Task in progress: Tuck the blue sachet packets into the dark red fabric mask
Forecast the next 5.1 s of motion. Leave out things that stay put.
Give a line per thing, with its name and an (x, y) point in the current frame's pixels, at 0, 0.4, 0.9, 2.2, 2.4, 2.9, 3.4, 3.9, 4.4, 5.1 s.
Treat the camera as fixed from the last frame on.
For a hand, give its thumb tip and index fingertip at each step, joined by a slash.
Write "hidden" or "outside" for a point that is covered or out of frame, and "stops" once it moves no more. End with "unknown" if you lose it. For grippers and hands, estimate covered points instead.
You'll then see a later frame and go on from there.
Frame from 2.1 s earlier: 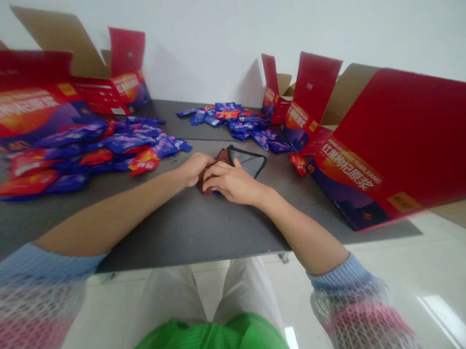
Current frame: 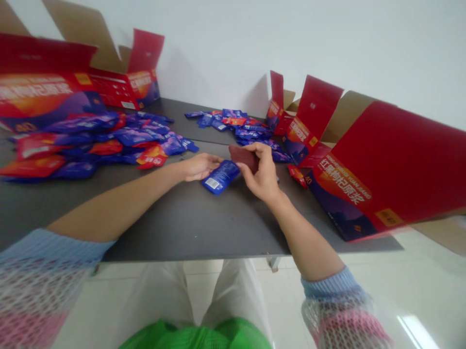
dark red fabric mask with grey lining: (249, 161) (242, 171) (246, 176) (243, 178) (251, 179) (256, 171) (262, 167) (241, 174) (258, 168) (251, 174)
right hand: (241, 163)/(245, 144) (225, 184)/(216, 176) (231, 193)/(224, 193) (218, 191)/(210, 191) (230, 190)/(222, 192) (238, 169)/(229, 164) (252, 165)/(246, 162) (217, 186)/(208, 182) (242, 163)/(236, 156) (232, 184)/(224, 189)

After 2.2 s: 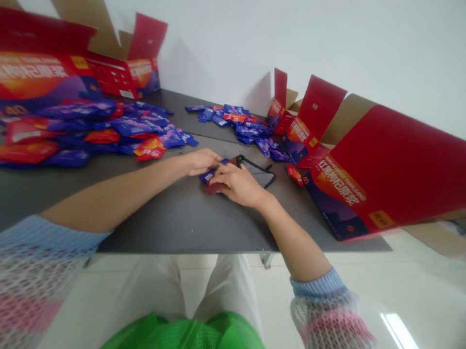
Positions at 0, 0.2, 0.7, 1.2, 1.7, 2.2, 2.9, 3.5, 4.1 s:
dark red fabric mask with grey lining: (242, 175) (249, 178) (254, 170) (261, 167) (239, 172) (257, 167) (250, 172) (262, 172) (265, 173)
blue sachet packet: (213, 174) (219, 174) (219, 176) (221, 174) (216, 179) (220, 174) (216, 172) (222, 173) (168, 105)
left hand: (223, 172)/(229, 167) (227, 170)/(227, 166) (224, 170)/(226, 167) (219, 166)/(225, 166) (219, 166)/(226, 166) (220, 165)/(226, 165) (223, 160)/(224, 162) (227, 170)/(226, 162) (165, 101)/(163, 94)
right hand: (216, 187)/(208, 188) (228, 188)/(220, 189) (237, 167)/(228, 161) (251, 163)/(244, 160) (214, 182)/(206, 178) (241, 161)/(235, 154) (230, 182)/(222, 186) (245, 175)/(239, 170) (242, 174)/(239, 170)

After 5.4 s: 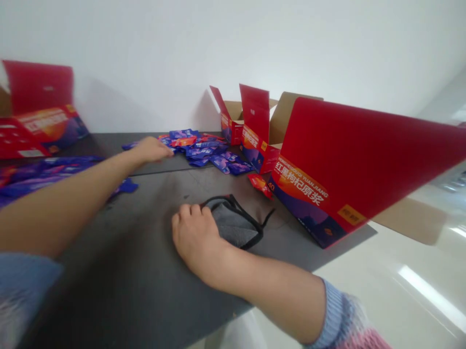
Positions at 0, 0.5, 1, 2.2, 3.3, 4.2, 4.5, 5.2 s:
dark red fabric mask with grey lining: (222, 222) (208, 215) (209, 212) (204, 203) (200, 201) (198, 202) (216, 193) (208, 195)
blue sachet packet: hidden (198, 155) hidden (169, 220) (175, 216) (174, 217) (179, 210) (178, 212)
right hand: (180, 223)/(179, 222) (164, 231)/(169, 217) (163, 229)/(171, 216) (167, 211)/(173, 205) (174, 212)/(168, 202) (171, 215)/(164, 210) (188, 197)/(182, 198) (182, 199)/(177, 202)

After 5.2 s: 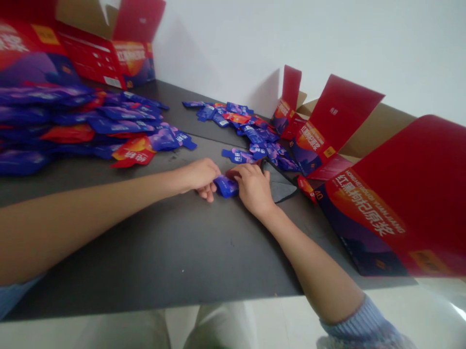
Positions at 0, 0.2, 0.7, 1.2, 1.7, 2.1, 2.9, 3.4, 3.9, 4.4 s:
dark red fabric mask with grey lining: (262, 181) (250, 181) (271, 183) (266, 176) (272, 182) (259, 179) (267, 179) (252, 184) (264, 178) (257, 182)
left hand: (219, 177)/(220, 185) (221, 178)/(221, 186) (214, 187)/(217, 189) (218, 180)/(220, 184) (218, 178)/(217, 185) (217, 179)/(216, 187) (217, 182)/(214, 189) (214, 184)/(217, 186) (218, 180)/(217, 186) (216, 178)/(217, 187)
right hand: (237, 176)/(229, 176) (227, 184)/(216, 182) (249, 183)/(240, 188) (251, 170)/(240, 166) (241, 175)/(243, 173) (236, 174)/(231, 165) (249, 162)/(244, 161) (221, 190)/(225, 178) (240, 169)/(241, 164) (226, 184)/(225, 176)

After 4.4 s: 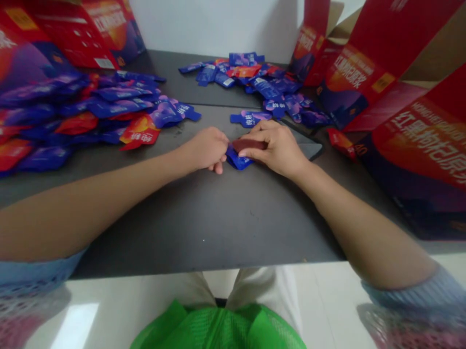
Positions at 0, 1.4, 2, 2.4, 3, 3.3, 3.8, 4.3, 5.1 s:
dark red fabric mask with grey lining: (275, 143) (283, 140) (266, 150) (282, 142) (280, 141) (263, 151) (279, 140) (262, 145) (284, 139)
left hand: (227, 147)/(230, 157) (230, 146)/(224, 156) (229, 143)/(227, 153) (235, 143)/(230, 150) (237, 147)/(226, 154) (232, 149)/(229, 156) (237, 147)/(226, 155) stops
right hand: (238, 152)/(236, 143) (247, 140)/(252, 132) (230, 165)/(229, 148) (244, 146)/(246, 136) (245, 142)/(248, 134) (232, 176)/(225, 150) (249, 144)/(249, 137) (247, 133)/(242, 126) (253, 134)/(257, 130)

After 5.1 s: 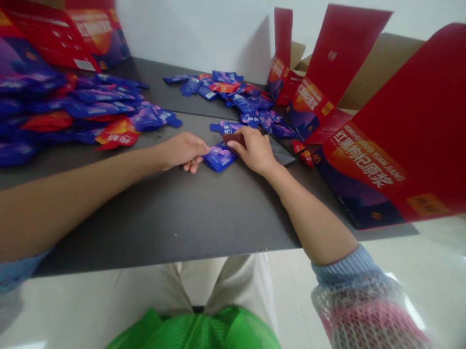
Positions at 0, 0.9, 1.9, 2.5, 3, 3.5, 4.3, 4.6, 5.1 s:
dark red fabric mask with grey lining: (256, 147) (262, 146) (257, 146) (249, 141) (248, 147) (243, 152) (261, 143) (243, 153) (242, 154)
blue sachet packet: (221, 156) (223, 156) (220, 153) (226, 156) (220, 157) (207, 143) (224, 144) (225, 147) (226, 151)
left hand: (214, 151)/(203, 159) (219, 158)/(209, 160) (213, 157)/(204, 157) (214, 165)/(215, 165) (218, 165)/(214, 171) (207, 164)/(207, 166) (217, 162)/(214, 165) (216, 168)/(217, 170) (217, 165)/(214, 170)
right hand: (229, 142)/(234, 138) (233, 143)/(232, 138) (227, 144)/(233, 138) (230, 129)/(228, 120) (218, 146)/(224, 139) (215, 146)/(215, 151) (248, 125)/(248, 129) (219, 145)/(216, 144) unknown

